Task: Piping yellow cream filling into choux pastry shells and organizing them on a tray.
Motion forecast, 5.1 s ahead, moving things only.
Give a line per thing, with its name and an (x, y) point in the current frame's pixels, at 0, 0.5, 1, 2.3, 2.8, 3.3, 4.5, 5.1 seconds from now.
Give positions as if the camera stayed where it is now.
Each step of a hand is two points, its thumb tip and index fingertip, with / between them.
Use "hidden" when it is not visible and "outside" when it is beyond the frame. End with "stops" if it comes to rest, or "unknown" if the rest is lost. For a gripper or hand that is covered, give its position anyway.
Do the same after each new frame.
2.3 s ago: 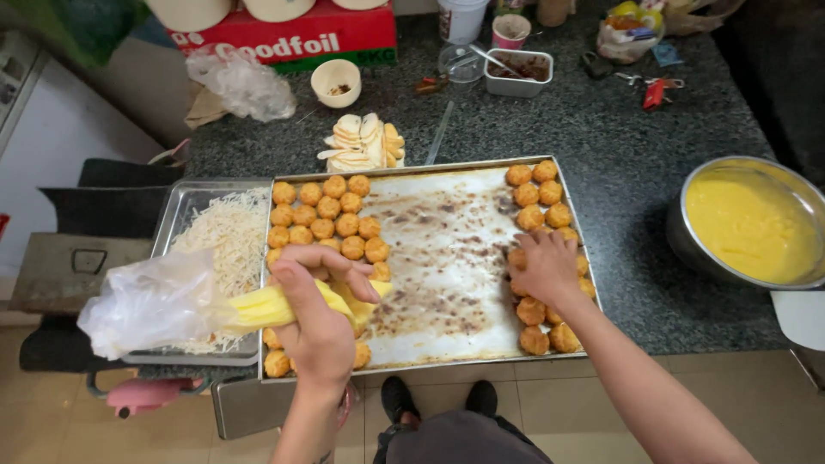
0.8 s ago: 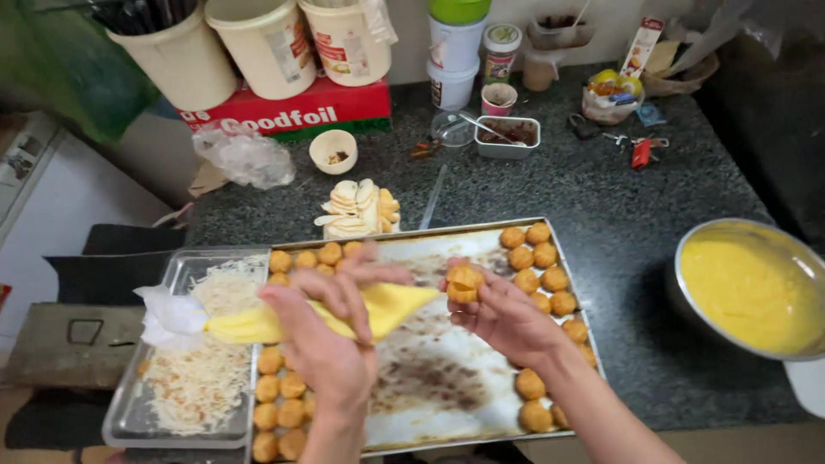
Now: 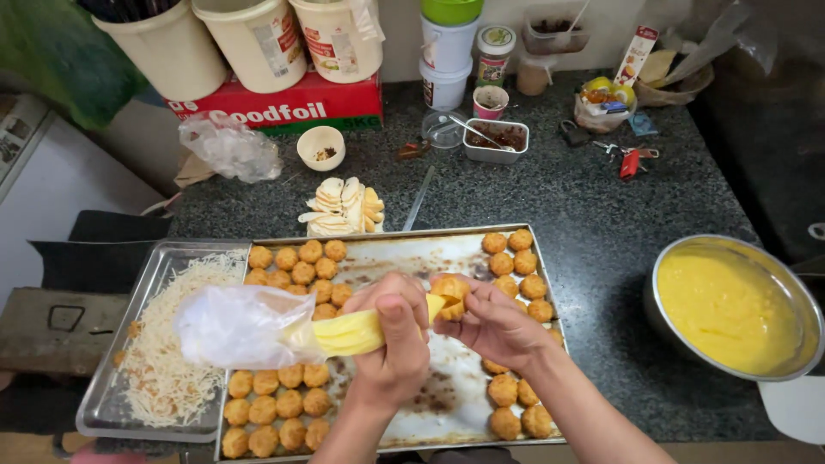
piping bag of yellow cream: (316, 336) (254, 331) (214, 312) (82, 348) (197, 293) (223, 306) (250, 319) (220, 309)
golden choux pastry: (449, 295) (412, 296) (496, 275) (487, 313) stops
golden choux pastry: hidden hidden hidden (353, 302) (383, 277) (407, 296) (409, 298) (487, 278)
left hand: (393, 297)/(424, 328) (335, 297)/(372, 328) (240, 281)/(314, 297) outside/(100, 310) (128, 279)/(211, 279) (261, 311)/(332, 310) (318, 314)/(368, 326) (234, 288)/(295, 295)
right hand: (468, 300)/(435, 281) (432, 302)/(406, 278) (486, 293)/(502, 267) (350, 315)/(357, 286) (405, 289)/(387, 253) (424, 309)/(398, 279) (431, 308)/(402, 278) (485, 289)/(493, 264)

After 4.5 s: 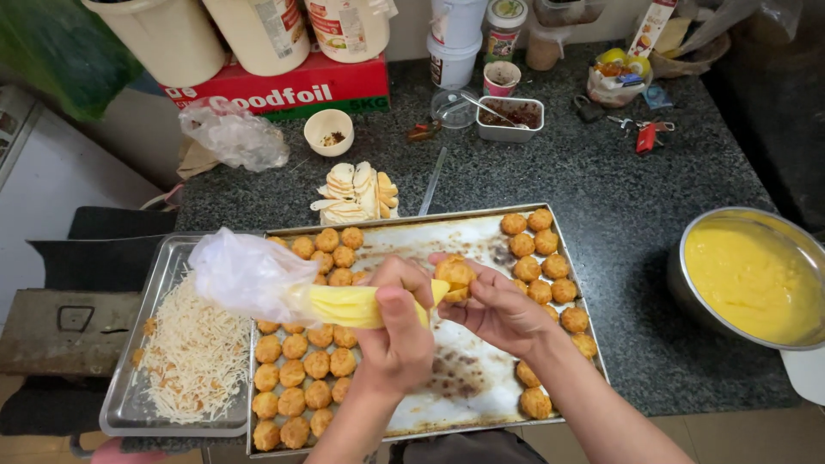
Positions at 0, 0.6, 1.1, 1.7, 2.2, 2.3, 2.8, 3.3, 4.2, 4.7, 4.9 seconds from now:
piping bag of yellow cream: (316, 302) (277, 294) (192, 331) (78, 349) (238, 295) (244, 294) (285, 309) (287, 325) (247, 306) (188, 306) (116, 326)
golden choux pastry: (452, 277) (511, 258) (495, 272) stops
golden choux pastry: (352, 282) (352, 282) (352, 282) (349, 273) (397, 271) (408, 279) (422, 294) (429, 298) (511, 233) (496, 245) (490, 249)
left hand: (391, 293)/(427, 305) (290, 272)/(346, 278) (187, 314)/(257, 291) outside/(79, 310) (177, 283)/(260, 289) (203, 286)/(293, 295) (369, 302)/(400, 326) (372, 312)/(405, 334) (267, 287)/(327, 296) (199, 281)/(263, 286) (107, 306)/(194, 297)
right hand: (473, 287)/(437, 259) (507, 268)/(514, 244) (437, 284)/(441, 252) (364, 285)/(356, 259) (422, 278)/(397, 252) (430, 286)/(402, 260) (443, 298)/(410, 281) (450, 301)/(414, 283) (510, 248)/(517, 222) (448, 243)/(455, 223) (371, 253)/(363, 224)

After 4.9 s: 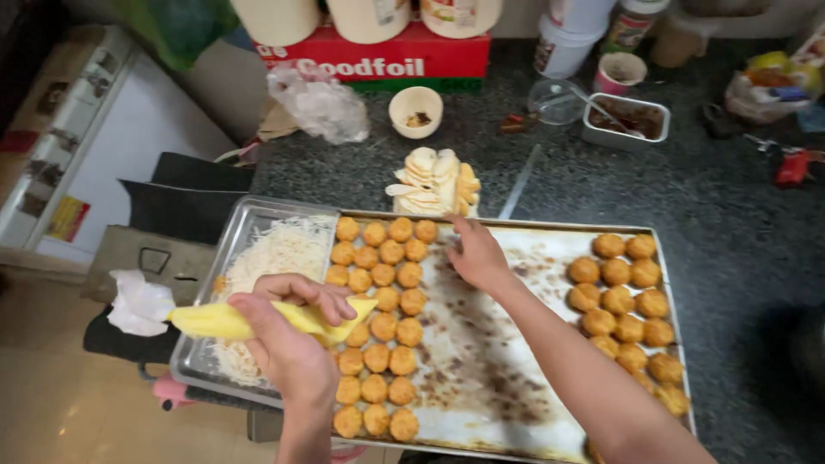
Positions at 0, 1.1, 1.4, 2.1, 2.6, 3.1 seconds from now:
piping bag of yellow cream: (235, 321) (337, 312) (385, 333) (436, 349) (431, 362) (421, 336)
golden choux pastry: (427, 231) (512, 293) (539, 313) (546, 332) (544, 329) (571, 312)
left hand: (231, 301)/(306, 297) (303, 310)/(394, 307) (416, 355)/(485, 344) (534, 381)/(547, 379) (533, 390)/(547, 387) (470, 352)/(526, 344)
right hand: (454, 251)/(451, 219) (536, 309)/(504, 267) (563, 323)/(525, 285) (567, 342)/(521, 309) (569, 336)/(525, 307) (593, 329)/(560, 283)

